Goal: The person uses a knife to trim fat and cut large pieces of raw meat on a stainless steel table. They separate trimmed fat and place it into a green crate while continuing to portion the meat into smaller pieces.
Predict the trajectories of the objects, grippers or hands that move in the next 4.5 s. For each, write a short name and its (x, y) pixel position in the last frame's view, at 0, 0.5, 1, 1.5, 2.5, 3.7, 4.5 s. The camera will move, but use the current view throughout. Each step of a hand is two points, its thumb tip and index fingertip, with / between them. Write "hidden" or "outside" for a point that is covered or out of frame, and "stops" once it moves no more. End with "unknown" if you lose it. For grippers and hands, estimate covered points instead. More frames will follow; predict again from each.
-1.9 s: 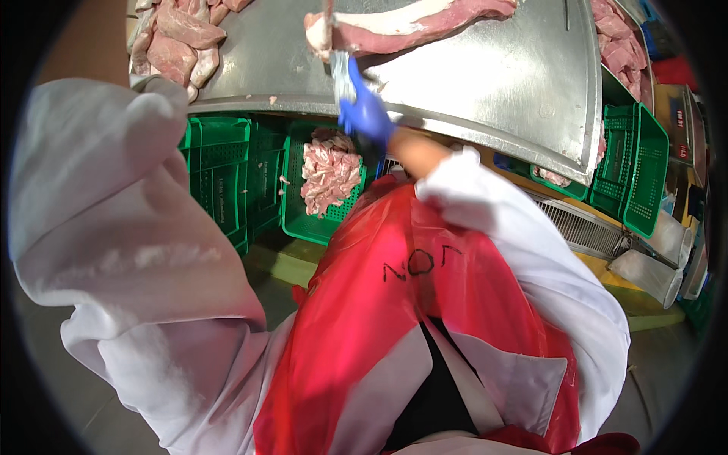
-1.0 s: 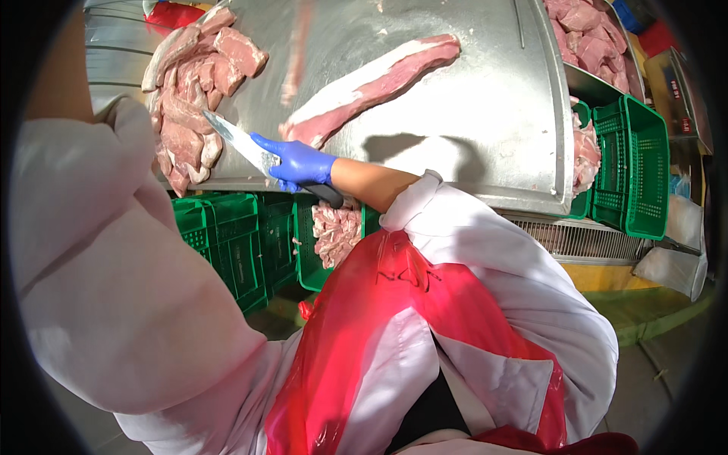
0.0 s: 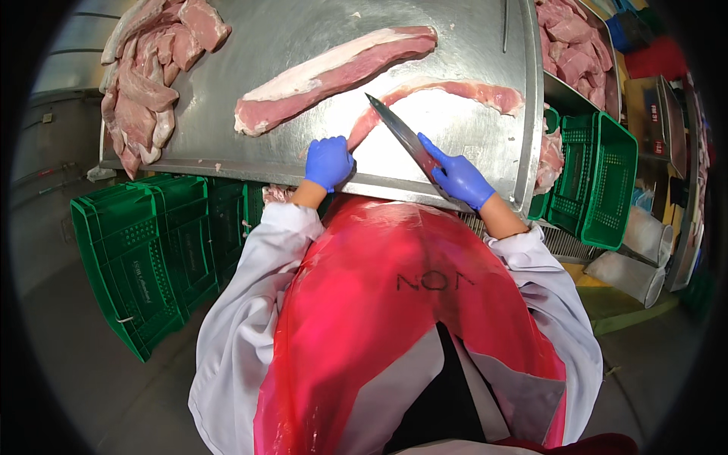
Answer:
large black-handled knife: (416, 148) (366, 134) (453, 141) (515, 141) (556, 220) (257, 91) (264, 84)
long thin strip of fatty trim: (427, 88) (432, 104) (459, 98) (467, 101) (574, 115) hidden hidden
left hand: (346, 152)/(341, 149) (338, 142)/(334, 137) (257, 199)/(246, 188) (427, 119)/(425, 116) (600, 66)/(596, 68) (252, 117)/(251, 123) (251, 107)/(249, 107)
right hand: (438, 170)/(425, 136) (403, 153)/(370, 131) (462, 164)/(460, 130) (507, 148)/(531, 125) (537, 224)/(562, 227) (266, 95)/(251, 72) (266, 93)/(264, 65)

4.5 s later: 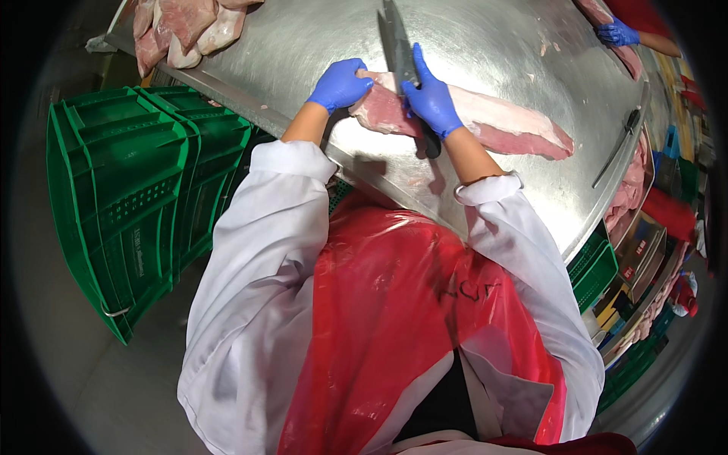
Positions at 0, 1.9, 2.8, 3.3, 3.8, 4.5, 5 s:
large black-handled knife: (406, 73) (461, 142) (523, 96) (498, 125) (482, 171) (542, 187) (471, 155)
long pork loin: (469, 116) (465, 117) (489, 119) (494, 122) (492, 124) (494, 118) (488, 108)
left hand: (369, 82)/(362, 78) (308, 145)/(304, 143) (428, 123)/(421, 96) (421, 116)/(420, 103) (416, 117)/(411, 108) (476, 129)/(469, 117) (461, 115)/(446, 110)
right hand: (405, 87)/(417, 50) (491, 150)/(461, 136) (522, 122)/(535, 94) (498, 150)/(508, 122) (476, 189)/(495, 160) (529, 207)/(549, 184) (466, 170)/(482, 138)

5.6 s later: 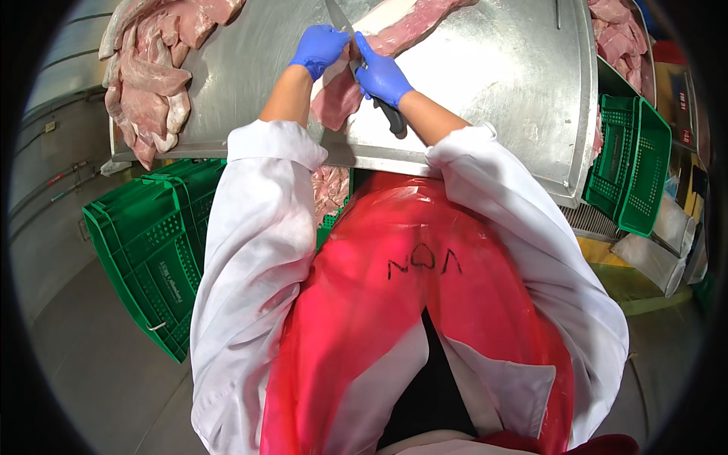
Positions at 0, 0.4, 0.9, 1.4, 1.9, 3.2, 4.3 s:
large black-handled knife: (359, 63) (344, 75) (354, 137) (322, 137) (500, 68) (464, 5) (446, 25)
long pork loin: (381, 36) (381, 36) (381, 36) (381, 36) (381, 36) (403, 24) (404, 22)
short flap of fat: (341, 51) (320, 59) (268, 81) (228, 145) hidden hidden hidden
left hand: (345, 39)/(342, 44) (316, 39)/(320, 44) (256, 74)/(257, 77) (202, 174)/(205, 145) (307, 98)/(287, 89) outside outside
right hand: (360, 74)/(363, 39) (347, 80)/(347, 50) (361, 146)/(350, 111) (336, 148)/(313, 118) (499, 76)/(510, 45) (463, 9)/outside (445, 24)/outside

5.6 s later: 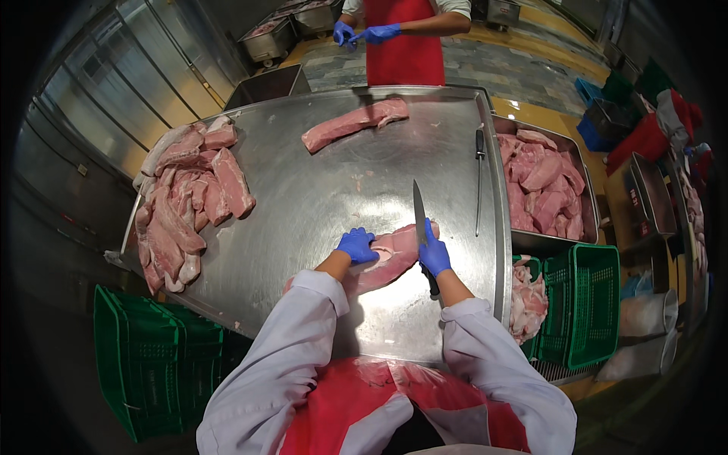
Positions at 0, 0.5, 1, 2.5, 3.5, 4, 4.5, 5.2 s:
large black-handled knife: (423, 237) (428, 236) (449, 262) (411, 237) (395, 270) (400, 298) (368, 279) (335, 276)
long pork loin: (373, 259) (359, 271) (359, 271) (376, 266) (367, 263) stops
wide flap of fatty trim: (384, 241) (368, 243) (368, 243) (377, 241) (384, 243) (365, 243) (362, 244) (306, 251)
left hand: (376, 258)/(373, 239) (182, 96)/(171, 76) (170, 292)/(158, 271) (364, 241)/(361, 235) (402, 218)/(410, 212) (381, 192)/(384, 193) (391, 199)/(392, 199) (320, 185)/(339, 166)
right hand: (424, 241)/(427, 217) (427, 244)/(434, 218) (444, 267)/(457, 240) (409, 243)/(419, 220) (394, 275)/(392, 249) (405, 302)/(397, 278) (361, 272)/(363, 249) (336, 281)/(338, 261)

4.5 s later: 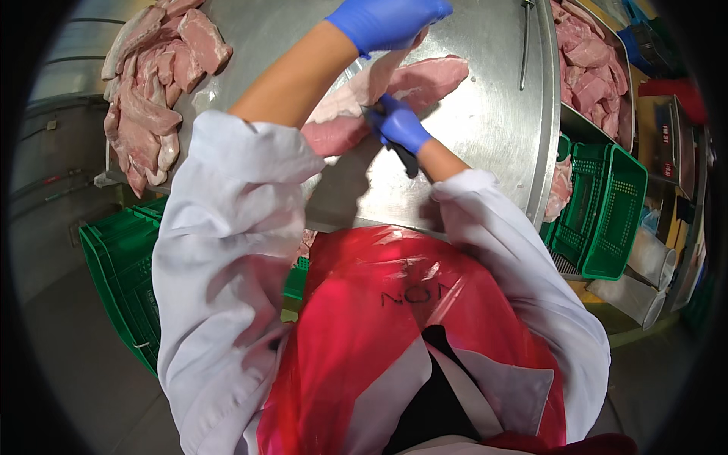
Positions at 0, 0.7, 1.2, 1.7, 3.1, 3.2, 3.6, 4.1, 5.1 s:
large black-handled knife: (380, 125) (337, 123) (312, 154) (315, 199) (421, 93) (412, 118) (408, 138) (437, 204) (368, 146)
long pork loin: (381, 102) (381, 102) (381, 102) (381, 102) (363, 111) (362, 111) (363, 110) (359, 125) (352, 127)
wide flap of fatty trim: (378, 75) (292, 90) (202, 141) (145, 278) hidden hidden hidden hidden hidden
left hand: (420, 15)/(422, 17) outside (147, 49)/(133, 35) (91, 312)/(77, 300) (294, 141)/(285, 130) (295, 145)/(288, 133) (295, 147)/(288, 134) (312, 153)/(299, 141) (354, 83)/(350, 83)
right hand: (372, 116)/(373, 87) (339, 129)/(339, 104) (317, 159)/(307, 129) (324, 207)/(305, 181) (419, 102)/(429, 73) (413, 125)/(419, 94) (409, 154)/(414, 120) (438, 205)/(443, 168) (367, 150)/(369, 114)

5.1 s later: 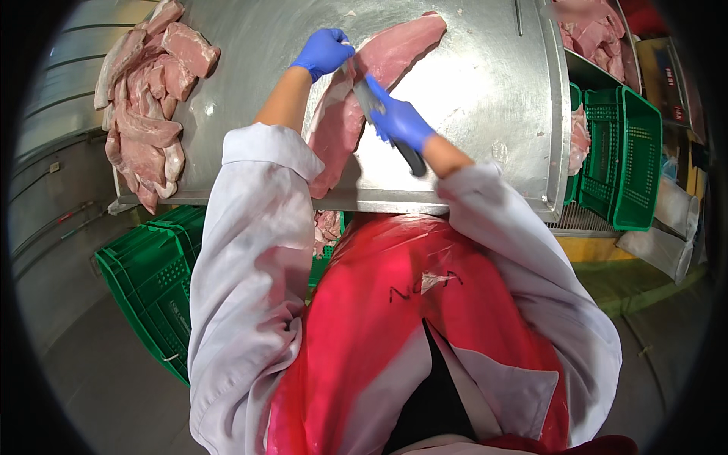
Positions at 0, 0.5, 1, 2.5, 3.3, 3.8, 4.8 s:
large black-handled knife: (375, 111) (378, 149) (345, 134) (512, 103) (422, 18) (410, 30) (393, 47)
long pork loin: (355, 91) (355, 91) (355, 91) (382, 88) (362, 80) (366, 77) (353, 93)
thin sliver of fat: (348, 66) (324, 72) (302, 95) hidden hidden hidden hidden
small meat scrap: hidden hidden hidden hidden hidden (406, 1) (351, 40)
left hand: (350, 51)/(346, 52) (313, 37)/(313, 41) (285, 70)/(288, 67) (439, 25)/(436, 31) (392, 6)/(387, 12) (412, 1)/(405, 7) (340, 43)/(348, 37)
right hand: (375, 115)/(371, 79) (385, 160)/(376, 127) (346, 137)/(338, 105) (502, 118)/(527, 94) (418, 29)/(438, 4) (410, 42)/(418, 15) (392, 54)/(402, 26)

